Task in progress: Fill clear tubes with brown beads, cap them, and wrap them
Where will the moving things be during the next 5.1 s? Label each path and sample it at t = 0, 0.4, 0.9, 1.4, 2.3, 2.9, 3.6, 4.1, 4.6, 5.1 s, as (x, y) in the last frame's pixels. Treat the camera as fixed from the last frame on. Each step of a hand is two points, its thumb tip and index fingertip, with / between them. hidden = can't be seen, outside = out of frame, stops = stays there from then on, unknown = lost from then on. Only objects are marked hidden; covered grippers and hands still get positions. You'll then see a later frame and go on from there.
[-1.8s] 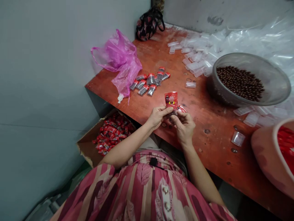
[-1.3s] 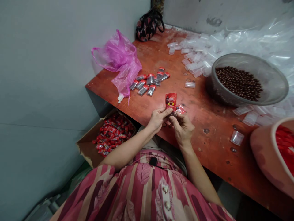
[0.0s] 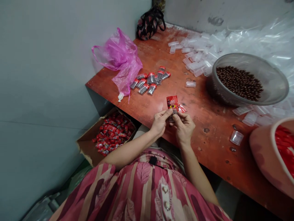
pile of red-capped bead tubes: (150, 81) (150, 81) (150, 81) (150, 81) (150, 81) (150, 81) (143, 80) (149, 81) (156, 88) (162, 90)
red printed wrapper sleeve: hidden hidden hidden hidden hidden (184, 109) (142, 85) (142, 77) (156, 86) (159, 89)
left hand: (173, 109)/(174, 114) (172, 107)/(170, 110) (172, 109)/(170, 114) (173, 111)/(172, 114) (177, 115)/(179, 107) (180, 114)/(182, 107) (142, 87)/(141, 94) (139, 76)/(138, 81) (155, 86)/(154, 88) (158, 88)/(155, 97)
right hand: (174, 115)/(176, 114) (172, 118)/(174, 114) (173, 120)/(174, 116) (172, 118)/(174, 116) (185, 115)/(185, 116) (184, 108)/(189, 104) (150, 72)/(154, 71) (145, 78)/(146, 75) (158, 88)/(159, 82) (166, 85)/(166, 83)

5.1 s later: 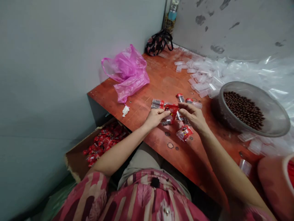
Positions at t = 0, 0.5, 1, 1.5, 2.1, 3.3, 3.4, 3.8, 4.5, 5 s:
red printed wrapper sleeve: (171, 110) (168, 130) (167, 128) (172, 126) (184, 128) (191, 131) (187, 129) (166, 135) hidden hidden
red-capped tube of brown beads: hidden (187, 116) (187, 116) (184, 142) (188, 140) (191, 139) (188, 138) (170, 139) hidden hidden
left hand: (171, 111)/(166, 118) (171, 130)/(165, 136) (169, 124)/(168, 128) (173, 124)/(172, 126) (189, 131)/(184, 131) (199, 140)/(193, 141) (194, 137)/(190, 138) (170, 142)/(169, 142) (188, 134)/(191, 133) (190, 137)/(192, 134)
right hand: (179, 109)/(178, 105) (186, 121)/(185, 120) (186, 120)/(189, 118) (186, 150)/(185, 146) (188, 146)/(188, 142) (193, 142)/(194, 140) (192, 143)/(191, 138) (185, 148)/(186, 143) (204, 145)/(203, 143) (195, 136)/(198, 131)

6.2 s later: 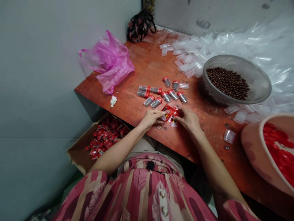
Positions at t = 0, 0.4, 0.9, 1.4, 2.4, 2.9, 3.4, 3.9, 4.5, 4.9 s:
red printed wrapper sleeve: (168, 112) (171, 115) (171, 113) (163, 110) (172, 107) (174, 109) (172, 111) (175, 117) (170, 105) (168, 107)
red-capped tube of brown beads: (182, 97) (182, 97) (182, 97) (183, 97) (176, 119) (176, 118) (173, 119) (178, 115) (170, 117) (169, 118)
left hand: (167, 112)/(166, 116) (172, 115)/(170, 120) (171, 114)/(169, 121) (166, 109)/(162, 114) (176, 109)/(174, 111) (178, 114)/(176, 119) (177, 117)/(174, 119) (180, 125)/(172, 129) (173, 111)/(171, 115) (174, 111)/(172, 114)
right hand: (174, 115)/(179, 110) (172, 112)/(173, 106) (172, 114)/(173, 107) (180, 101)/(184, 99) (174, 124)/(176, 123) (175, 123)/(177, 123) (173, 125)/(173, 125) (182, 108)/(180, 111) (170, 124)/(172, 122) (170, 125)/(173, 123)

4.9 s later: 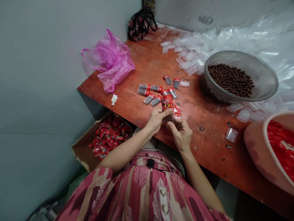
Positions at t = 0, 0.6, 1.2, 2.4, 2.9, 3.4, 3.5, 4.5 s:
red printed wrapper sleeve: (167, 104) (166, 111) hidden hidden hidden hidden hidden hidden
red printed wrapper sleeve: hidden hidden hidden (161, 112) (156, 109) (162, 107) (162, 107) (170, 106)
red-capped tube of brown beads: (173, 93) (173, 93) (173, 93) (173, 93) (173, 109) (172, 118) stops
left hand: (173, 108)/(172, 112) (172, 118)/(171, 122) (167, 120)/(167, 113) (164, 111)/(161, 117) (157, 104)/(156, 109) (164, 104)/(163, 107) (165, 104)/(164, 108) (175, 112)/(173, 114)
right hand: (169, 123)/(173, 121) (168, 121)/(174, 121) (189, 115)/(190, 118) (174, 92)/(175, 93) (172, 113)/(172, 112) (172, 124)/(172, 121) stops

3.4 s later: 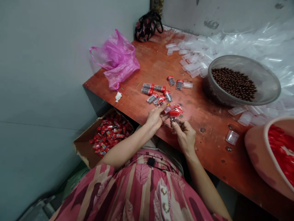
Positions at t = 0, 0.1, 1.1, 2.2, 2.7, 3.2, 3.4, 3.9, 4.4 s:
red printed wrapper sleeve: (164, 106) (165, 106) (173, 105) (174, 108) (166, 112) hidden hidden hidden hidden
red-capped tube of brown beads: (174, 117) (174, 117) (174, 115) (175, 116) (169, 120) hidden hidden hidden hidden
red printed wrapper sleeve: hidden hidden hidden hidden hidden hidden hidden (181, 110) (163, 113)
left hand: (167, 103)/(166, 106) (168, 103)/(167, 107) (177, 111)/(175, 114) (176, 116)/(175, 120) (171, 121)/(171, 124) (156, 120)/(156, 115) (176, 115)/(177, 108) (178, 113)/(181, 108) (166, 113)/(163, 118)
right hand: (174, 123)/(174, 120) (174, 123)/(174, 120) (174, 121)/(175, 118) (173, 120)/(174, 119) (170, 121)/(174, 120) (184, 115)/(183, 117) (188, 118)/(187, 120) (182, 110)/(186, 106) (168, 97)/(172, 97)

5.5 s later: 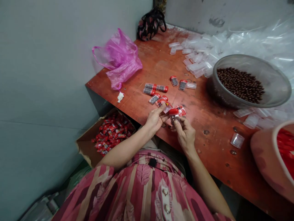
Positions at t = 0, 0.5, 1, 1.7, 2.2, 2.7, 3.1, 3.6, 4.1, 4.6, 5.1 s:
red printed wrapper sleeve: (165, 105) (166, 104) (171, 104) (170, 103) (171, 105) (172, 106) (171, 107) (170, 107) (165, 111) hidden hidden
red-capped tube of brown beads: (174, 115) (177, 117) (175, 117) (174, 116) (173, 115) (173, 117) (172, 117) (172, 117) (167, 120) hidden hidden
left hand: (166, 103)/(166, 107) (167, 103)/(167, 107) (175, 104)/(172, 111) (177, 110)/(174, 113) (177, 110)/(174, 114) (178, 115)/(175, 116) (175, 112)/(172, 116) (175, 113)/(172, 116) (170, 117)/(169, 122) (126, 123)/(136, 119) (177, 112)/(178, 109)
right hand: (175, 121)/(175, 117) (179, 123)/(179, 119) (176, 122)/(175, 121) (175, 122)/(177, 118) (174, 122)/(177, 117) (174, 123)/(177, 120) (173, 123)/(177, 120) (173, 124)/(176, 121) (172, 124)/(172, 120) (170, 123)/(171, 121) (186, 121)/(185, 122)

